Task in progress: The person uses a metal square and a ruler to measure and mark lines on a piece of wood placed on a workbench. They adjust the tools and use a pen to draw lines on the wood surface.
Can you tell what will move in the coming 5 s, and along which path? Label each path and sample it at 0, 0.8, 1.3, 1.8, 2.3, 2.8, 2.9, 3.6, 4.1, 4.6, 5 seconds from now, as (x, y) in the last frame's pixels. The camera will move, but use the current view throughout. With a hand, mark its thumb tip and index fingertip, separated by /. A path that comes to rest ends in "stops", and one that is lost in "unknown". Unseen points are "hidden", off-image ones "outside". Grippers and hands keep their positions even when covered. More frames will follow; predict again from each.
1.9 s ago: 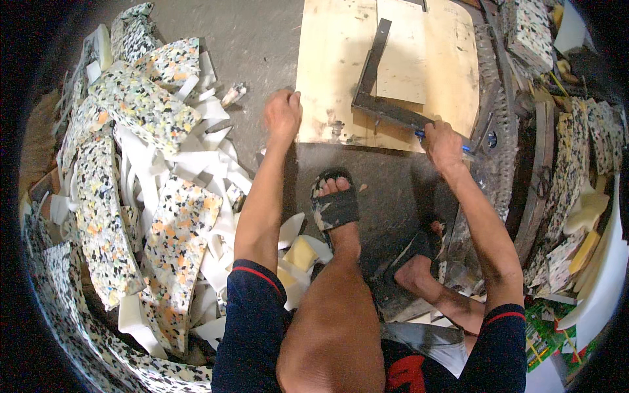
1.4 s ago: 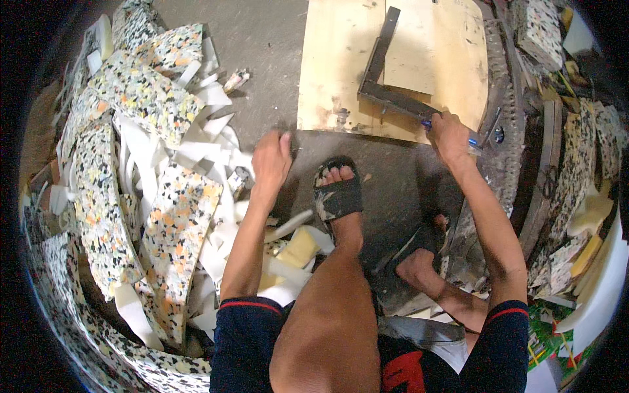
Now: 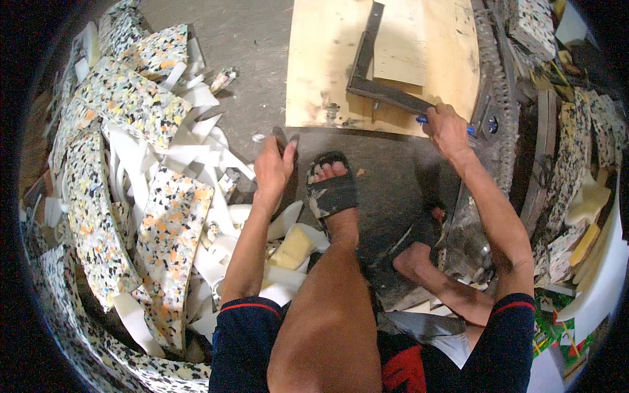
U-shaped dark metal frame: (405, 100) (380, 121) (379, 121) (383, 124) (386, 125) (387, 125) (388, 125) (383, 123) (384, 124) (376, 123) (377, 124)
blue pen: (445, 125) (410, 146) (456, 148) (457, 151) (462, 150) (455, 147) (455, 147) (460, 150) (463, 156) (475, 135) (473, 131)
left hand: (288, 142)/(280, 146) (295, 145)/(286, 122) (301, 130)/(298, 122) (306, 131)/(303, 125) (314, 130)/(310, 121) (309, 131)/(310, 123) (308, 131)/(309, 123) (309, 130)/(306, 122) (307, 133)/(306, 113) (275, 116)/(271, 108) (274, 111)/(273, 109)
right hand: (429, 125)/(434, 118) (399, 141)/(400, 129) (446, 141)/(448, 133) (450, 146)/(452, 138) (454, 146)/(460, 139) (456, 147)/(461, 138) (456, 148)/(461, 139) (452, 146)/(456, 139) (453, 147)/(461, 132) (466, 135)/(466, 138) (463, 131)/(466, 137)

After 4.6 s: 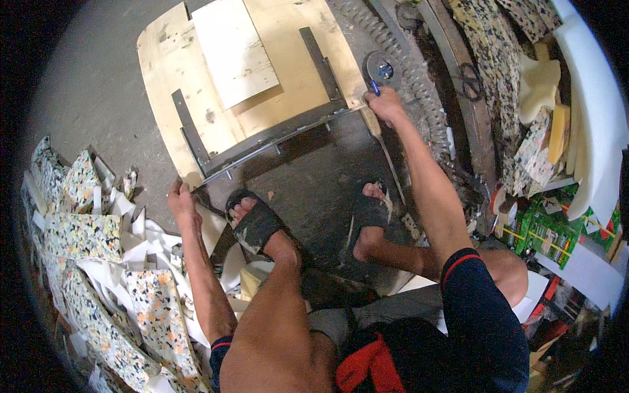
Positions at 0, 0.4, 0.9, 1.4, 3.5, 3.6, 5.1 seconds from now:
U-shaped dark metal frame: (272, 138) (274, 137) (271, 139) (241, 154) (240, 146) stops
plywood board with raised center panel: (244, 79) (246, 74) (245, 74) (226, 78) (209, 86) stops
blue pen: (375, 89) (372, 87) (373, 86) (361, 102) outside outside (365, 120)
long steel ruler: (385, 20) (385, 20) (385, 20) (385, 20) outside outside (197, 203)
left hand: (186, 183)/(182, 177) (183, 180)/(184, 176) (184, 180)/(186, 179) (153, 187)/(152, 189) (143, 199)/(138, 195) (137, 191)/(131, 184) (226, 167)/(227, 162)
right hand: (365, 95)/(369, 98) (361, 94)/(369, 97) (356, 88)/(373, 97) (342, 110)/(358, 106) outside/(407, 0) outside/(414, 5) (343, 114)/(345, 109)

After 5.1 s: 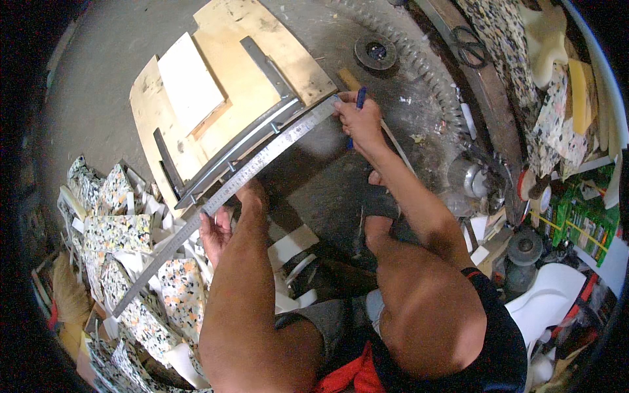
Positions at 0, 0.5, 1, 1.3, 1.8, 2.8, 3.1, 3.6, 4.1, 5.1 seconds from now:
blue pen: (359, 106) (356, 102) (354, 102) (357, 97) (357, 97) (355, 97) (355, 97) (357, 95) (361, 93) (392, 131)
long steel ruler: (218, 199) (218, 195) (218, 194) (216, 194) (214, 195) (220, 187) (219, 187) (219, 186) (216, 192) (153, 271)
left hand: (243, 165)/(244, 161) (238, 160)/(237, 158) (239, 161)/(238, 158) (239, 160)/(237, 158) (238, 159)/(236, 158) (218, 180)/(217, 154) (219, 175)/(216, 158) (221, 174)/(216, 161) (223, 172)/(218, 160) (158, 263)/(158, 257)
right hand: (334, 103)/(337, 98) (333, 101)/(335, 96) (333, 100)/(334, 96) (333, 96)/(335, 92) (332, 98)/(336, 93) (333, 99)/(336, 94) (332, 98)/(335, 94) (334, 97)/(338, 93) (339, 97)/(344, 92) (365, 126)/(370, 119)

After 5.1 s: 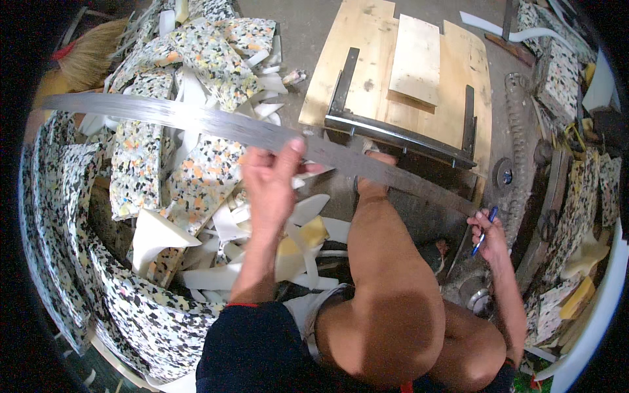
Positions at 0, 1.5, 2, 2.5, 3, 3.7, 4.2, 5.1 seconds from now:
blue pen: (485, 230) (416, 175) (414, 174) (419, 174) (403, 139) (404, 137) (406, 137) (411, 136)
long steel ruler: (265, 136) (217, 114) (214, 113) (215, 114) (216, 112) stops
left hand: (292, 139)/(290, 133) (285, 133)/(275, 117) (289, 133)/(277, 119) (286, 134)/(275, 118) (289, 131)/(278, 116) (297, 131)/(300, 117) stops
right hand: (476, 212)/(479, 211) (399, 176)/(396, 180) (397, 176)/(396, 180) (402, 176)/(405, 174) (400, 149)/(406, 129) (409, 147)/(408, 133) stops

